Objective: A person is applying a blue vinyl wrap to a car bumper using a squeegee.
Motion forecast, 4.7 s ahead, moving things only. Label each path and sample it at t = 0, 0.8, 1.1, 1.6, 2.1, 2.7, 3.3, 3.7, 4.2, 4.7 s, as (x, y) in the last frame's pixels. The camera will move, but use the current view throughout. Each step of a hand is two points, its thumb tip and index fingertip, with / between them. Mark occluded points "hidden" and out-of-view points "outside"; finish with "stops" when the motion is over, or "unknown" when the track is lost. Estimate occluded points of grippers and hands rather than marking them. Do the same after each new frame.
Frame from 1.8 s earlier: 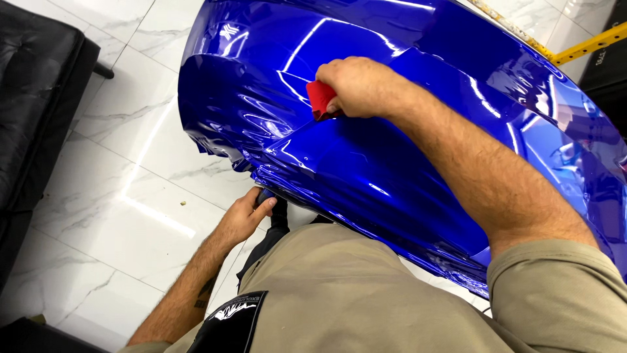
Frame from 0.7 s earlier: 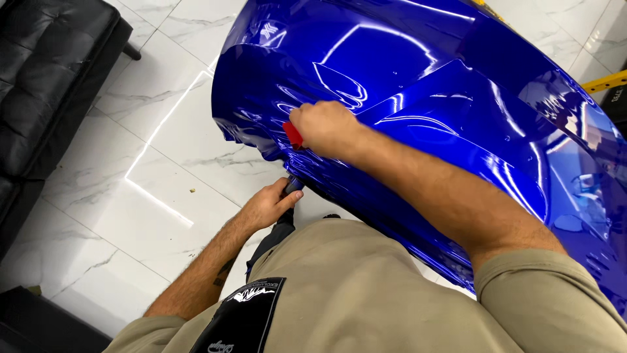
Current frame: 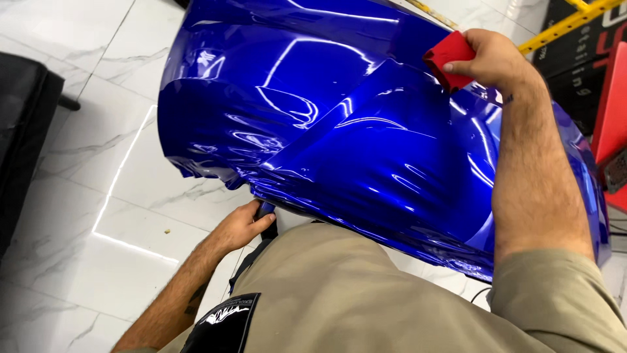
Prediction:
red squeegee: (450, 61) (404, 77) (388, 80) (362, 93) (390, 65) (404, 86) (351, 97) (326, 113) (380, 99) (357, 104)
right hand: (446, 67)/(454, 51) (402, 89)/(416, 79) (387, 94)/(401, 80) (367, 108)/(369, 90) (383, 84)/(391, 69) (401, 97)/(415, 88) (355, 109)/(358, 95) (340, 123)/(328, 110) (388, 110)/(385, 96) (371, 116)/(367, 101)

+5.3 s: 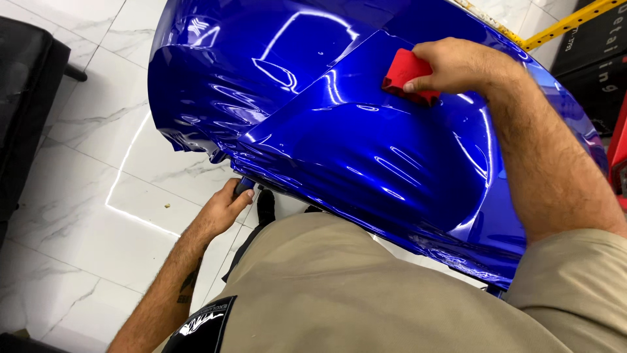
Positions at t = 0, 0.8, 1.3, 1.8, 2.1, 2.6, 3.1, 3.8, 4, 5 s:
red squeegee: (409, 76) (409, 75) (356, 79) (356, 52) (317, 69) (309, 97) (295, 91) (260, 122) (253, 131) (278, 105)
left hand: (250, 191)/(248, 192) (250, 196)/(244, 201) (259, 209)/(253, 212) (253, 220)/(248, 223) (252, 224)/(247, 227) (252, 227)/(245, 229) (253, 221)/(247, 224) (249, 222)/(245, 220) (249, 227)/(244, 224) (276, 179)/(286, 175)
right hand: (405, 92)/(420, 79) (401, 80)/(418, 72) (354, 92)/(370, 74) (350, 64)/(359, 44) (327, 84)/(314, 54) (326, 104)/(292, 89) (300, 106)/(283, 70) (266, 137)/(251, 105) (266, 139)/(241, 109) (288, 122)/(260, 99)

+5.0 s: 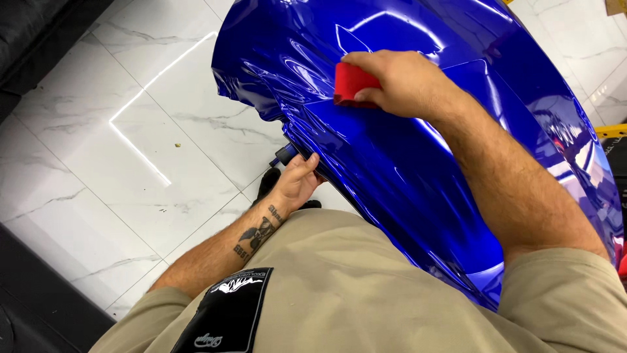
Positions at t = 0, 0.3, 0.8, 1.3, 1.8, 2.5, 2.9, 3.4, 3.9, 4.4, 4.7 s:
red squeegee: (356, 85) (351, 100) (343, 104) (362, 92) (383, 107) (396, 96) (470, 102) (531, 96) (550, 226) (540, 205) (521, 147)
left hand: (317, 156)/(326, 157) (322, 155)/(326, 154) (316, 152)/(326, 155) (314, 152)/(328, 162) (308, 153)/(326, 160) (308, 153)/(325, 160) (307, 155)/(326, 158) (352, 166)/(336, 166) (403, 164)/(428, 114) (407, 164)/(433, 121) (325, 151)/(319, 152)
right hand: (358, 105)/(341, 73) (353, 112)/(348, 75) (354, 108)/(334, 88) (374, 101)/(356, 76) (397, 116)/(377, 98) (407, 106)/(393, 82) (469, 114)/(462, 86) (517, 108)/(530, 82) (546, 228)/(563, 216) (538, 204)/(561, 197) (513, 150)/(546, 138)

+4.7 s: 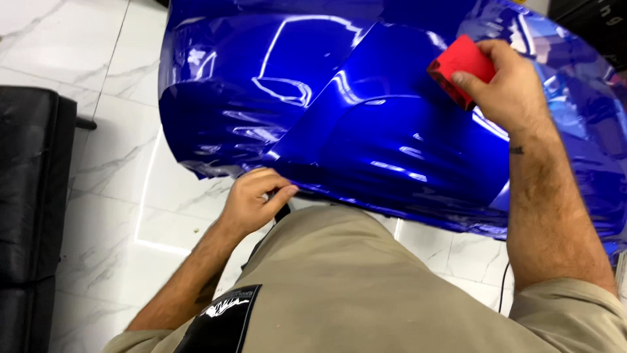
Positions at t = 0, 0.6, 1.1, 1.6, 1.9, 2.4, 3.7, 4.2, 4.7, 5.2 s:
red squeegee: (461, 71) (308, 137) (336, 118) (322, 153) (310, 151) (366, 127) (316, 157) (313, 158) (284, 162) (269, 152)
left hand: (299, 186)/(296, 189) (263, 196)/(269, 194) (273, 179)/(276, 183) (266, 185)/(268, 188) (263, 197)/(266, 201) (307, 190)/(295, 167) (259, 202)/(256, 198) (254, 201)/(253, 196) (263, 200)/(264, 194) (253, 184)/(253, 179)
right hand: (456, 78)/(477, 49) (315, 150)/(318, 124) (327, 123)/(343, 106) (313, 158)/(315, 125) (308, 152)/(308, 121) (362, 123)/(371, 87) (310, 164)/(315, 135) (309, 165)/(314, 137) (285, 167)/(284, 138) (273, 164)/(273, 140)

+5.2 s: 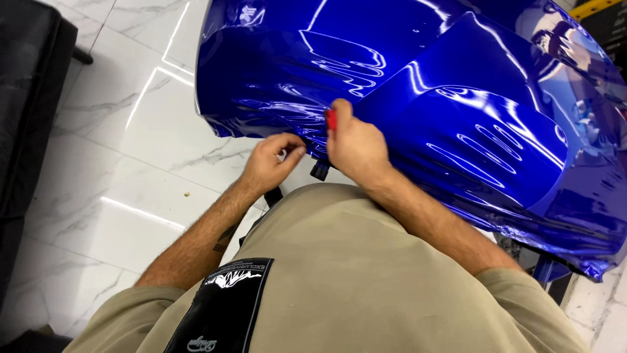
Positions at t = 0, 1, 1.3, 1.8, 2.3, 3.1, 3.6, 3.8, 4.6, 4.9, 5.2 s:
red squeegee: (332, 123) (460, 193) (538, 212) (596, 183) (596, 187) (569, 258) (561, 258) (576, 253) (602, 231) (597, 226) (607, 232)
left hand: (305, 152)/(305, 147) (395, 159)/(408, 91) (406, 169)/(400, 98) (514, 143)/(503, 72) (541, 179)/(550, 115) (525, 113)/(532, 109) (545, 140)/(550, 135) (545, 147)/(549, 142) (543, 192)/(532, 188) (533, 204)/(523, 207) (529, 215)/(522, 212)
right hand: (334, 135)/(339, 111) (462, 195)/(482, 180) (533, 209)/(542, 199) (596, 178)/(604, 168) (597, 182)/(606, 173) (594, 261)/(587, 246) (583, 260)/(576, 246) (597, 252)/(588, 238) (618, 223)/(607, 217) (615, 220)/(604, 209) (625, 226)/(613, 214)

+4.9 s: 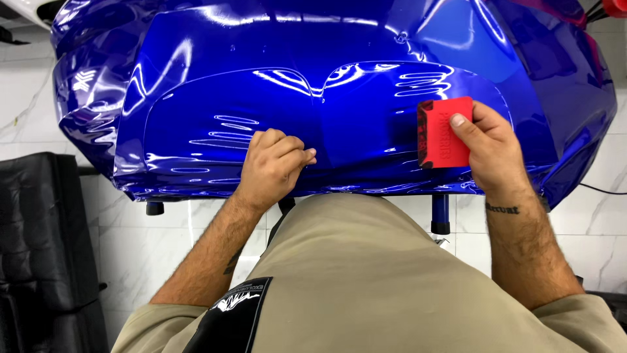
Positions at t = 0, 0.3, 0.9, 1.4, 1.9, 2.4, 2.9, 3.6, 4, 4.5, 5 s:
red squeegee: (445, 133) (461, 134) (466, 153) (457, 155) (454, 174) (464, 176) (456, 170) (483, 179) (471, 208) (496, 252) (550, 230)
left hand: (317, 153)/(305, 163) (318, 168)/(309, 168) (320, 117)/(327, 94) (322, 175)/(331, 159) (336, 103)/(336, 77) (358, 108)/(348, 56) (384, 60)/(366, 55) (328, 87)/(319, 80) (394, 62)/(397, 50) (433, 68)/(435, 64) (467, 83)/(473, 78)
right hand: (455, 118)/(445, 109) (471, 118)/(461, 109) (479, 137)/(468, 129) (466, 144)/(458, 132) (456, 168)/(449, 155) (466, 169)/(458, 156) (459, 162)/(453, 149) (486, 171)/(482, 158) (476, 201)/(475, 187) (505, 248)/(503, 237) (558, 225)/(551, 214)

